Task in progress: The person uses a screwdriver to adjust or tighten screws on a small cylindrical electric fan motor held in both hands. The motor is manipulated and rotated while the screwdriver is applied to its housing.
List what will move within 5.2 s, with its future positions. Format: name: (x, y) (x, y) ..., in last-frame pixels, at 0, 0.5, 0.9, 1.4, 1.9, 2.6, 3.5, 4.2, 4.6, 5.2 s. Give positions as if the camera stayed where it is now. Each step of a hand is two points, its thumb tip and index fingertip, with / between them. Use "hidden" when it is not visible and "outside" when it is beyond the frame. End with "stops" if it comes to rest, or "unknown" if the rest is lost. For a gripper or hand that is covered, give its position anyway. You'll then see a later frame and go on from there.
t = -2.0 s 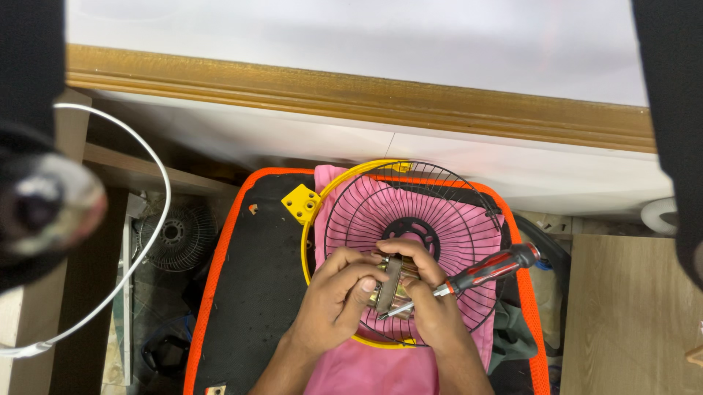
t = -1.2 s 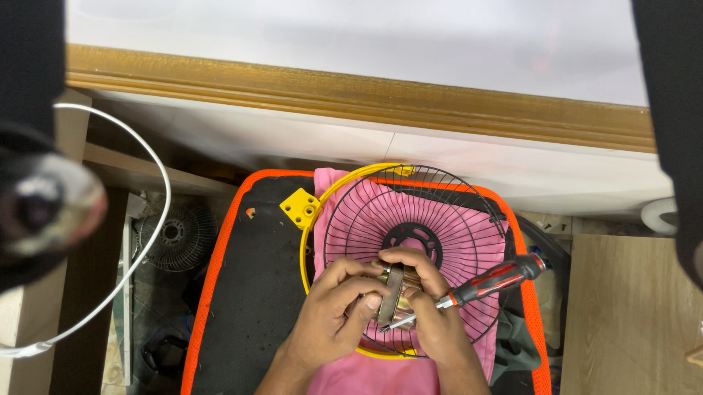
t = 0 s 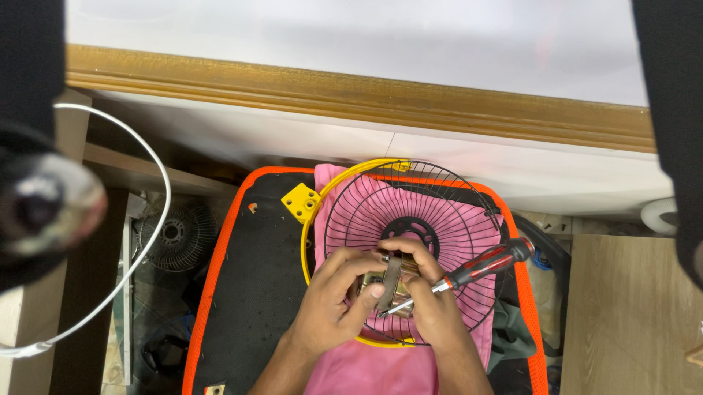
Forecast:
small metal fan motor: (389, 283) (393, 294) (403, 303) (402, 292) (385, 278) stops
red and black screwdriver: (462, 275) (467, 293) (478, 305) (476, 290) (452, 265) (450, 264) (453, 268) stops
left hand: (381, 289)/(381, 268) (390, 308)/(381, 288) (400, 321)/(392, 303) (393, 299)/(398, 285) (370, 283)/(372, 263) (373, 289)/(375, 272) (377, 295)/(375, 269) (379, 297)/(375, 270) (381, 294)/(372, 266) (374, 289)/(377, 273)
right hand: (408, 277)/(388, 248) (409, 292)/(387, 259) (420, 305)/(396, 269) (420, 289)/(398, 258) (400, 272)/(379, 244) stops

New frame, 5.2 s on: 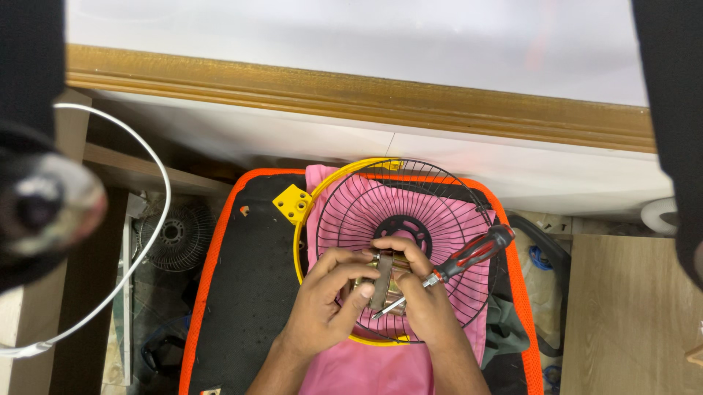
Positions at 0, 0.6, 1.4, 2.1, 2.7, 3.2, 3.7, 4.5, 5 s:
small metal fan motor: (382, 282) (382, 282) (387, 282) (387, 283) (388, 284) (395, 283) (387, 282) (381, 281) (413, 285)
red and black screwdriver: (449, 269) (449, 268) (455, 271) (454, 270) (456, 272) (462, 274) (454, 269) (447, 267) (482, 278)
left hand: (371, 289)/(373, 273) (377, 293)/(377, 275) (378, 286)/(381, 272) (378, 287)/(383, 273) (382, 294)/(380, 273) (388, 292)/(391, 281) (384, 294)/(377, 274) (377, 291)/(371, 274) (410, 293)/(403, 275)
right hand: (398, 276)/(377, 247) (399, 278)/(377, 247) (406, 278)/(383, 247) (406, 278)/(382, 247) (408, 279)/(385, 248) (414, 278)/(392, 248) (407, 276)/(385, 247) (398, 276)/(377, 246) (435, 280)/(411, 249)

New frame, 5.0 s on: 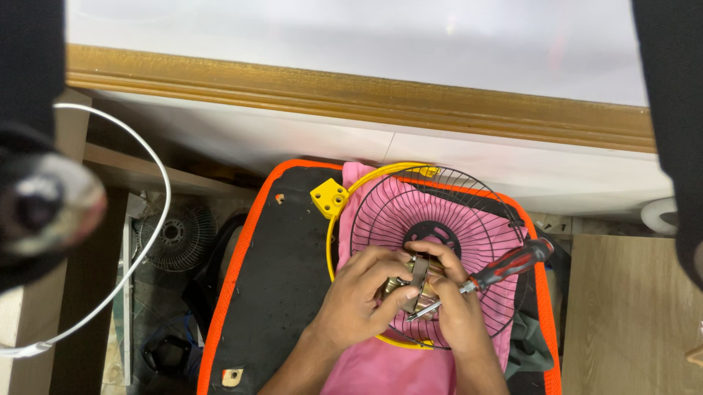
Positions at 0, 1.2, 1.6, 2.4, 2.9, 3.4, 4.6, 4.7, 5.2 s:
small metal fan motor: (416, 284) (347, 275) (337, 274) (350, 272) (353, 272) (355, 272) (344, 280) stops
red and black screwdriver: (484, 278) (405, 254) (391, 252) (408, 253) (411, 253) (414, 261) (412, 275) (415, 275) (408, 274)
left hand: (413, 292)/(407, 274) (340, 283)/(334, 268) (326, 280)/(327, 268) (343, 277)/(342, 265) (344, 278)/(342, 263) (336, 276)/(343, 267) (347, 281)/(343, 266) (349, 283)/(345, 268) (343, 283)/(343, 268)
right hand: (437, 280)/(413, 249) (365, 270)/(342, 243) (353, 269)/(330, 243) (367, 266)/(343, 241) (370, 266)/(348, 241) (370, 262)/(351, 239) (355, 252)/(343, 248) (357, 252)/(348, 248) (354, 252)/(341, 245)

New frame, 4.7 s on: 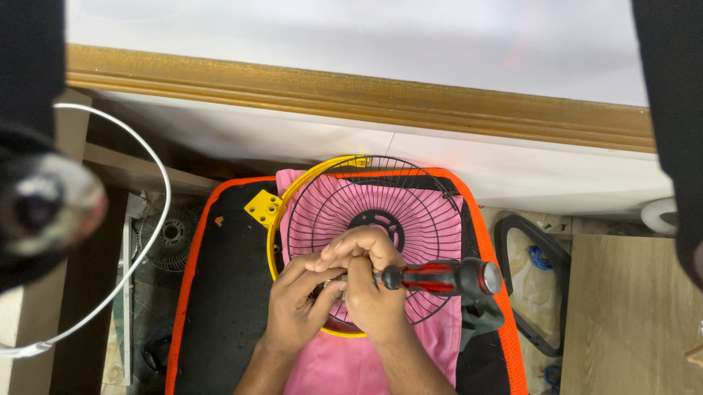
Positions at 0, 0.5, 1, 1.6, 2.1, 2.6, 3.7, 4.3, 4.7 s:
small metal fan motor: (341, 282) (337, 281) (340, 282) (344, 283) (344, 281) (345, 281) (355, 278) stops
red and black screwdriver: (409, 278) (402, 276) (368, 249) (372, 242) (387, 275) (378, 266) (428, 237) (382, 236) (378, 239)
left hand: (345, 285)/(340, 270) (340, 285)/(339, 271) (330, 278)/(329, 270) (346, 277)/(343, 264) (342, 271)/(340, 263) (344, 273)/(340, 263) (356, 284)/(346, 264) (361, 277)/(347, 259) (363, 285)/(348, 263)
right hand: (351, 254)/(341, 251) (348, 254)/(334, 247) (335, 245)/(320, 238) (379, 258)/(343, 237) (359, 287)/(376, 254) (369, 282)/(350, 247) (402, 239)/(395, 237) (360, 249)/(346, 239) (360, 256)/(354, 243)

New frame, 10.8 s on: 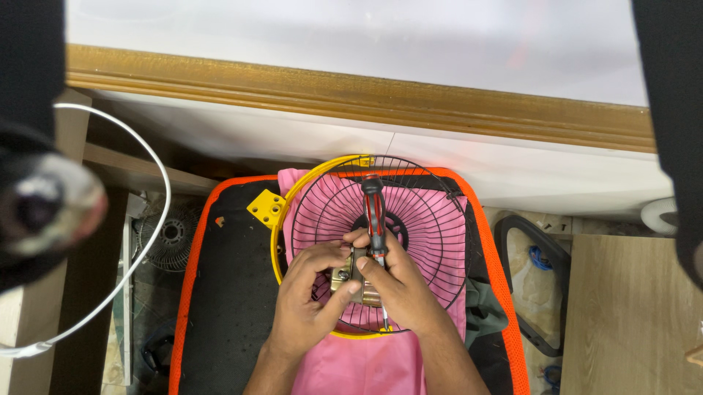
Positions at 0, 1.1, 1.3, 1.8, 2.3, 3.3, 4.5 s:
small metal fan motor: (355, 278) (356, 279) (357, 279) (358, 284) (366, 293) (373, 321) (378, 341)
red and black screwdriver: (377, 241) (377, 242) (378, 242) (381, 245) (388, 255) (396, 290) (403, 311)
left hand: (356, 284)/(343, 263) (354, 281)/(347, 268) (347, 277)/(351, 263) (359, 296)/(349, 271) (373, 308)/(359, 284) (382, 352)/(371, 332) (373, 344)/(363, 332)
right hand: (360, 260)/(354, 246) (361, 260)/(355, 248) (361, 260)/(355, 247) (365, 268)/(358, 251) (372, 280)/(367, 263) (381, 320)/(373, 300) (383, 345)/(382, 330)

